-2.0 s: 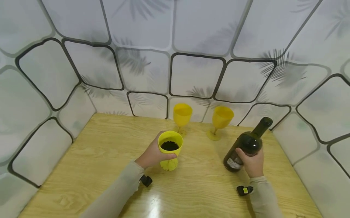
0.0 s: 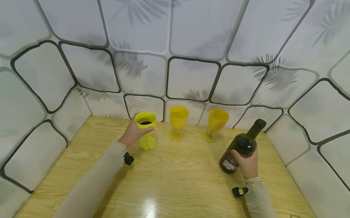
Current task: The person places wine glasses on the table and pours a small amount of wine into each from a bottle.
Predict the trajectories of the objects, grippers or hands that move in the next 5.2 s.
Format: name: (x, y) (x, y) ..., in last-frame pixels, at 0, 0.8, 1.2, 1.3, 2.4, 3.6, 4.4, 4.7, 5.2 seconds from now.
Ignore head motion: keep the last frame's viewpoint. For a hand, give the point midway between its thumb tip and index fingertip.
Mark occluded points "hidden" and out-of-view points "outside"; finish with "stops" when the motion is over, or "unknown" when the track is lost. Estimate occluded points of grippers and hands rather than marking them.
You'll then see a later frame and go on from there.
lemon-yellow plastic wine glass: (146, 128) (147, 118) stops
golden-yellow plastic wine glass: (178, 122) (178, 122) (178, 122) (178, 122) (178, 122) (180, 120) (180, 131) (179, 139) (179, 148)
left hand: (150, 121) (149, 111) (149, 111) (149, 111) (145, 129) (181, 113) (182, 127) (182, 135) (183, 145)

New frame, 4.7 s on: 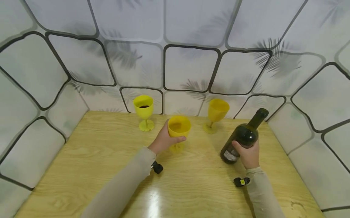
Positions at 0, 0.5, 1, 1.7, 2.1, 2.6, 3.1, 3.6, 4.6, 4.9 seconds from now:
golden-yellow plastic wine glass: (178, 133) (178, 142) (177, 147) stops
dark green wine bottle: (242, 139) (242, 140) (242, 140) (242, 140) (242, 140) (242, 140) (239, 142) (237, 144) (237, 144) (234, 144)
left hand: (182, 128) (182, 139) (182, 145) stops
right hand: (239, 134) (239, 135) (239, 135) (237, 135) (238, 135) (238, 136) (237, 137) (233, 138) (234, 139) (230, 139)

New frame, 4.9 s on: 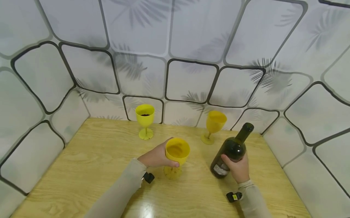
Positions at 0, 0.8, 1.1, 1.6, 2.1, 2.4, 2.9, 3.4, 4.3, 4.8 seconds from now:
dark green wine bottle: (231, 153) (219, 153) (219, 154) (221, 152) (226, 149) (228, 147) (228, 145) (228, 143) stops
left hand: (181, 154) (182, 148) (181, 145) (182, 145) (183, 147) stops
right hand: (227, 148) (215, 149) (213, 150) (215, 151) (217, 148) (217, 147) stops

